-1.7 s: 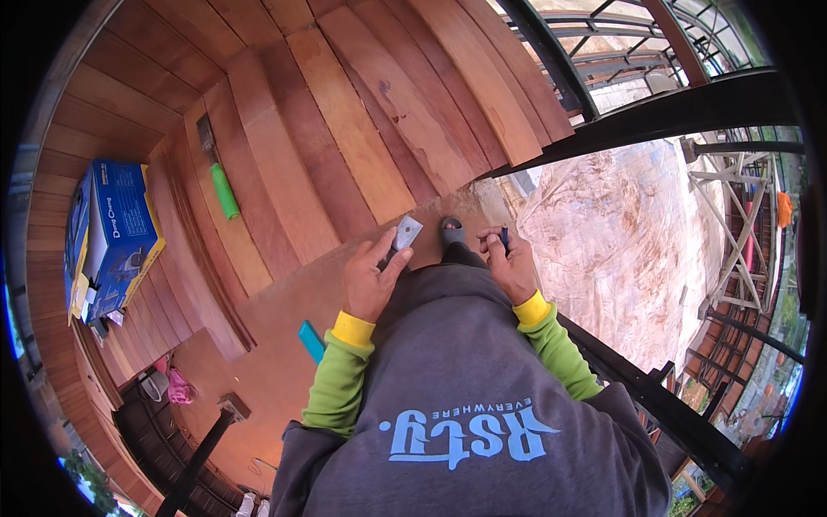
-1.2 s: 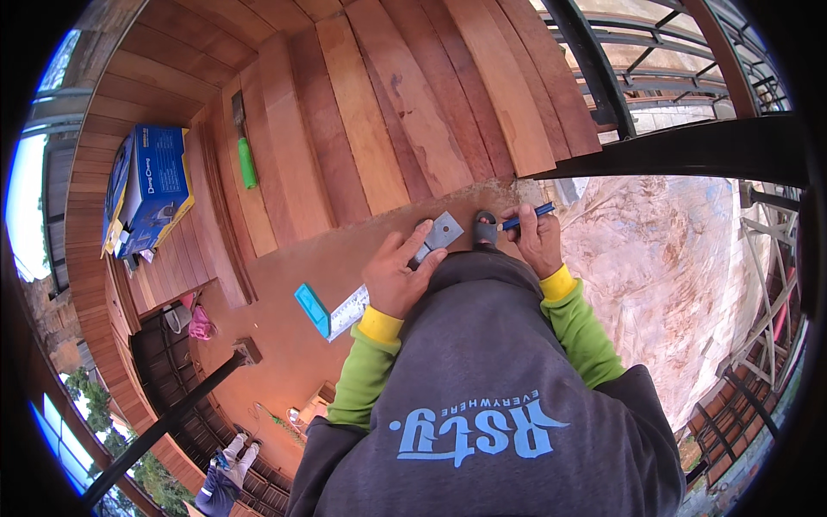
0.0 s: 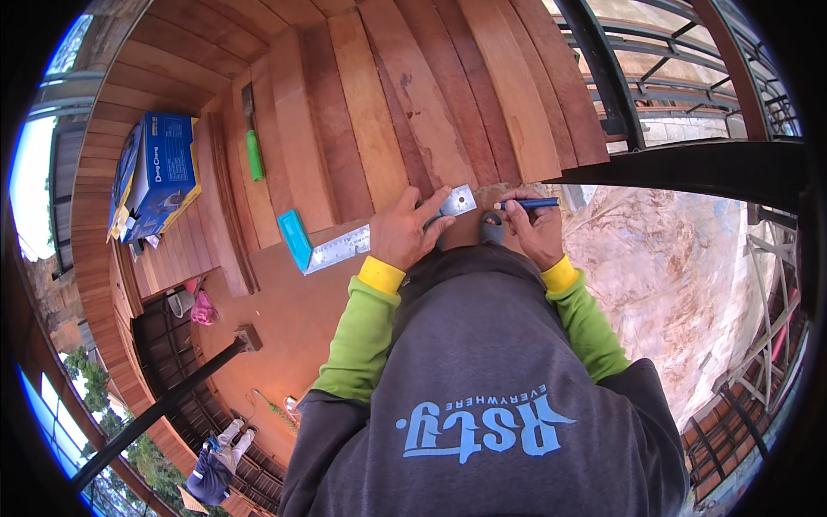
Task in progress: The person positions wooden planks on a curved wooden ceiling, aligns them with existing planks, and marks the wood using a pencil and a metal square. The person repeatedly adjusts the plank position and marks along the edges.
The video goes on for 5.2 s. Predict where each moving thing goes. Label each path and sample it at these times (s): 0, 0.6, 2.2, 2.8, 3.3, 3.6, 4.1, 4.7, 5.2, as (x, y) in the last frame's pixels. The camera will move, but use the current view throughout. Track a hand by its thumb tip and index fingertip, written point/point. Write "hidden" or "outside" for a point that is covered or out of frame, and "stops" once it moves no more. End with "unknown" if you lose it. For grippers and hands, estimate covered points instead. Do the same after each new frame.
blue carpenter's pencil: (527, 203) (520, 181) (509, 180) (508, 179) (507, 180) stops
right hand: (508, 203)/(504, 203) (499, 178)/(492, 173) (490, 181)/(483, 177) (489, 180)/(482, 176) (488, 181)/(481, 176) (488, 182)/(481, 178) (485, 185)/(480, 181) stops

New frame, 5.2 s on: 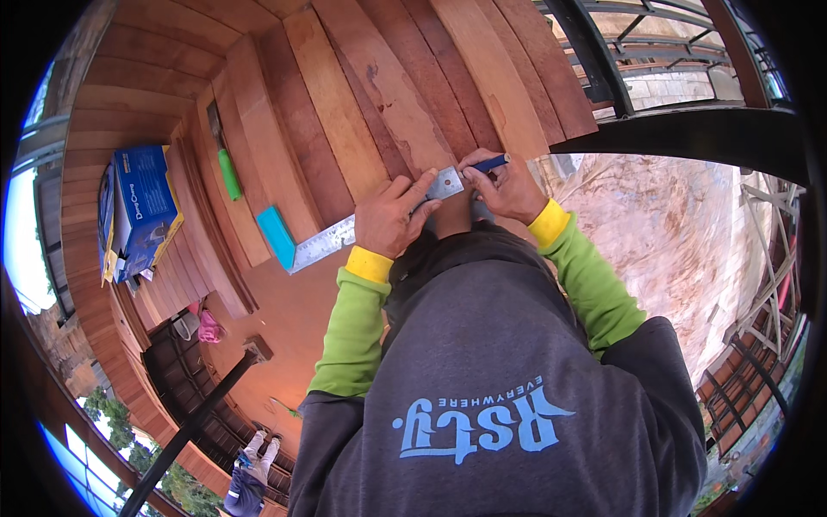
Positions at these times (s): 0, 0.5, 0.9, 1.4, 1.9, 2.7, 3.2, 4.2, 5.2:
metal try square with turquoise handle: (346, 231) (346, 233) (339, 263) (409, 196) (476, 189) (571, 76) (564, 76) (564, 79) (546, 74)
blue carpenter's pencil: (486, 164) (485, 172) (527, 189) (503, 206) (507, 254) (612, 122) (597, 129) (599, 138) (585, 146)
light reddish wooden plank: (495, 75) (495, 75) (495, 75) (495, 75) (495, 75) (495, 75) (495, 75) (495, 75) (469, 77)
left hand: (439, 205)/(434, 171) (438, 204)/(433, 170) (429, 215)/(417, 180) (418, 207)/(391, 178) (396, 51)/(399, 76) (469, 161)/(417, 142) (440, 160)/(393, 146) (502, 148)/(448, 137) (467, 148)/(473, 153)
right hand: (467, 174)/(463, 171) (473, 179)/(471, 177) (511, 192)/(504, 201) (501, 212)/(491, 209) (490, 275)/(486, 249) (591, 114)/(579, 119) (589, 124)/(581, 131) (592, 133)/(582, 143) (571, 144)/(557, 159)

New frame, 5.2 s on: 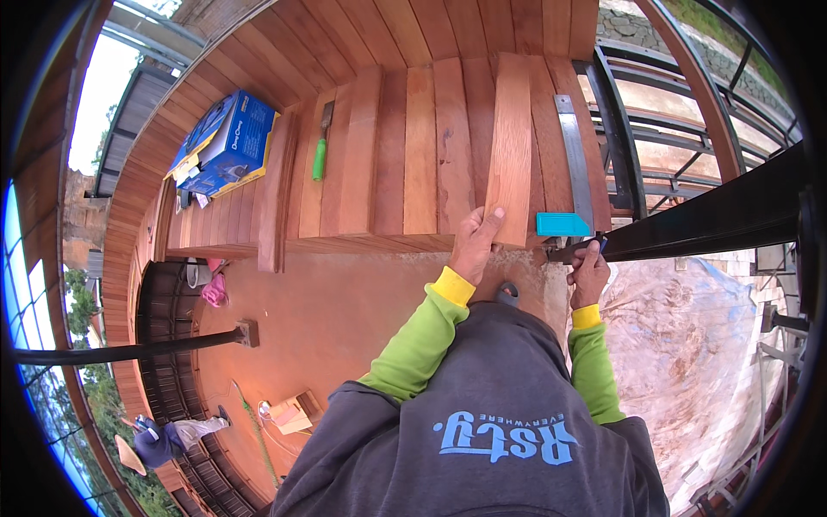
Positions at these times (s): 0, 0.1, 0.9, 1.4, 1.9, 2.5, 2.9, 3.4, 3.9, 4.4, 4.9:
blue carpenter's pencil: (601, 246) (583, 261) (471, 234) (478, 238) (465, 249) (465, 249) (470, 249) (464, 254) stops
light reddish wooden plank: (512, 149) (493, 155) (438, 139) (449, 143) (439, 148) (441, 150) (446, 151) stops
left hand: (500, 206)/(504, 215) (478, 226)/(484, 232) (429, 200)/(439, 213) (427, 166)/(429, 176) (429, 116)/(430, 129) (430, 114)/(430, 127) (433, 116)/(432, 130) (433, 121)/(425, 128) (440, 125)/(426, 128) (445, 127)/(427, 126) (447, 128)/(428, 127)
right hand: (589, 240)/(575, 252) (571, 254)/(557, 263) (457, 226)/(453, 239) (465, 226)/(458, 234) (450, 235)/(446, 238) (450, 233)/(448, 236) (454, 230)/(450, 247) (450, 235)/(446, 253) (449, 236)/(450, 266) stops

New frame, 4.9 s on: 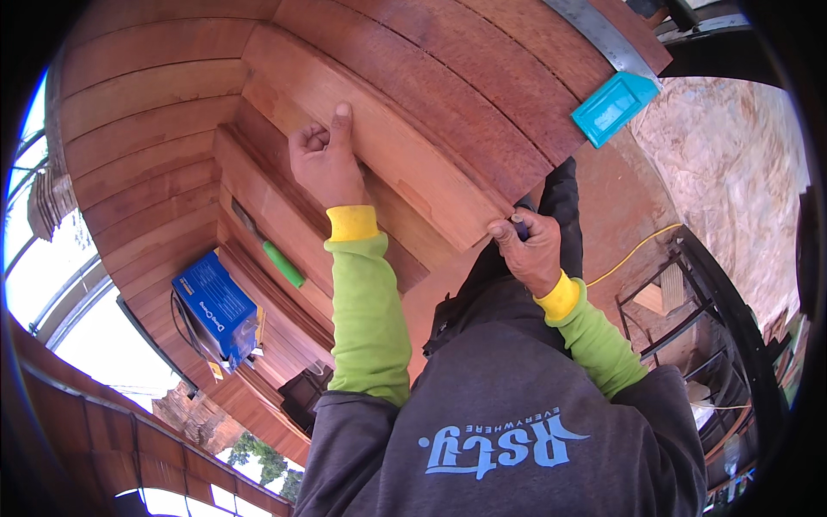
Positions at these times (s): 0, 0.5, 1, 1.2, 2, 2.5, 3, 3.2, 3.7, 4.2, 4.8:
blue carpenter's pencil: (521, 229) (550, 225) (543, 232) (521, 246) (483, 251) (480, 261) (484, 259) (485, 259) (492, 260) stops
left hand: (343, 106)/(326, 125) (348, 101)/(334, 119) (351, 100)/(339, 118) (351, 102)/(338, 120) (320, 49)/(297, 91) (295, 39)/(276, 73) (297, 38)/(279, 70) (291, 32)/(276, 47) (291, 24)/(275, 55) (282, 19)/(269, 38) (274, 19)/(253, 63)
right hand: (485, 224)/(514, 244) (527, 214)/(516, 218) (512, 222)/(520, 188) (489, 239)/(502, 186) (470, 253)/(493, 186) (463, 259)/(490, 193) (471, 256)/(496, 190) stops

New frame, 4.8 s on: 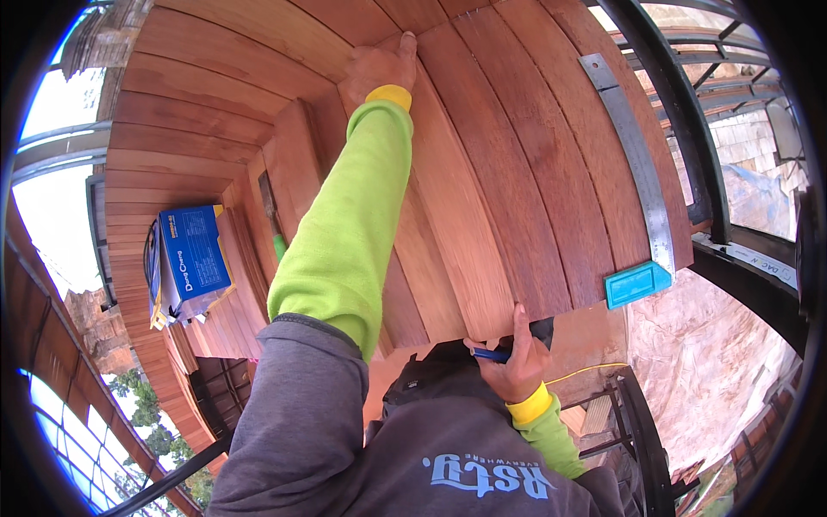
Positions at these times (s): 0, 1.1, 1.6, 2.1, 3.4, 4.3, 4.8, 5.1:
blue carpenter's pencil: (490, 354) (530, 364) (544, 266) (538, 335) (532, 367) (466, 121) (426, 29) (471, 63)
light reddish wooden plank: (456, 200) (456, 208) (455, 209) (455, 210) (454, 210) (454, 202) (449, 182) (452, 189)
left hand: (411, 36)/(362, 59) (459, 228)/(422, 124) (461, 224)/(422, 121) (463, 219)/(423, 122) (460, 222)/(421, 122) (466, 232)/(425, 125) (473, 240)/(429, 134) (470, 240)/(427, 134)
right hand: (470, 340)/(525, 304) (507, 350)/(543, 312) (522, 265)/(522, 262) (519, 325)/(524, 318) (525, 359)/(525, 340) (455, 127)/(460, 122) (414, 38)/(427, 42) (459, 63)/(459, 69)

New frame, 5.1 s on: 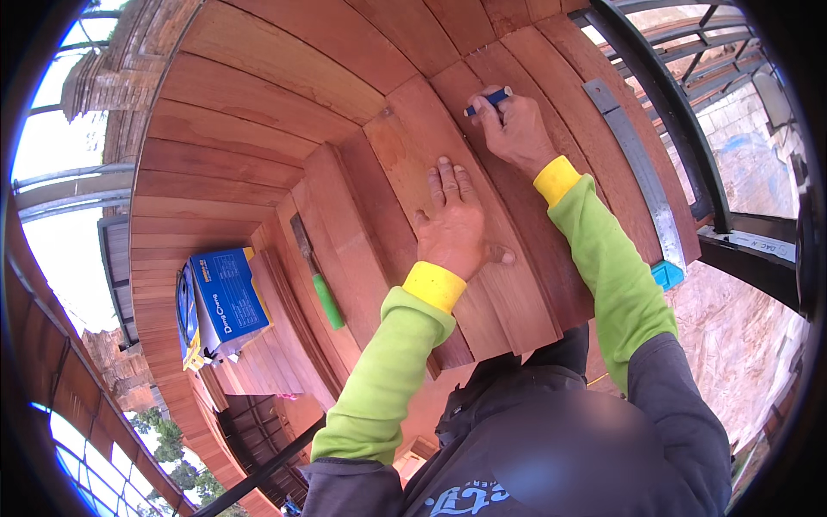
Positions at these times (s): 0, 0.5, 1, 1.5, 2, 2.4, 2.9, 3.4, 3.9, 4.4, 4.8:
blue carpenter's pencil: (488, 101) (517, 181) (478, 121) (462, 84) (570, 316) (511, 185) (565, 306) (459, 90) (438, 57) (444, 63) (556, 269)
left hand: (502, 264)/(454, 170) (498, 258)/(454, 166) (496, 261)/(451, 168) (500, 263)/(454, 167) (497, 258)/(450, 166) (496, 257)/(451, 164) (497, 259)/(450, 165) (499, 261)/(451, 167) (500, 263)/(451, 169) (498, 261)/(452, 167) (494, 249)/(453, 156)
right hand: (478, 101)/(478, 106) (501, 192)/(509, 193) (470, 132)/(477, 137) (451, 95)/(462, 104) (555, 318)/(558, 314) (500, 196)/(507, 193) (548, 307)/(551, 300) (448, 101)/(460, 108) (426, 67)/(439, 79) (432, 73)/(445, 84) (541, 277)/(546, 271)

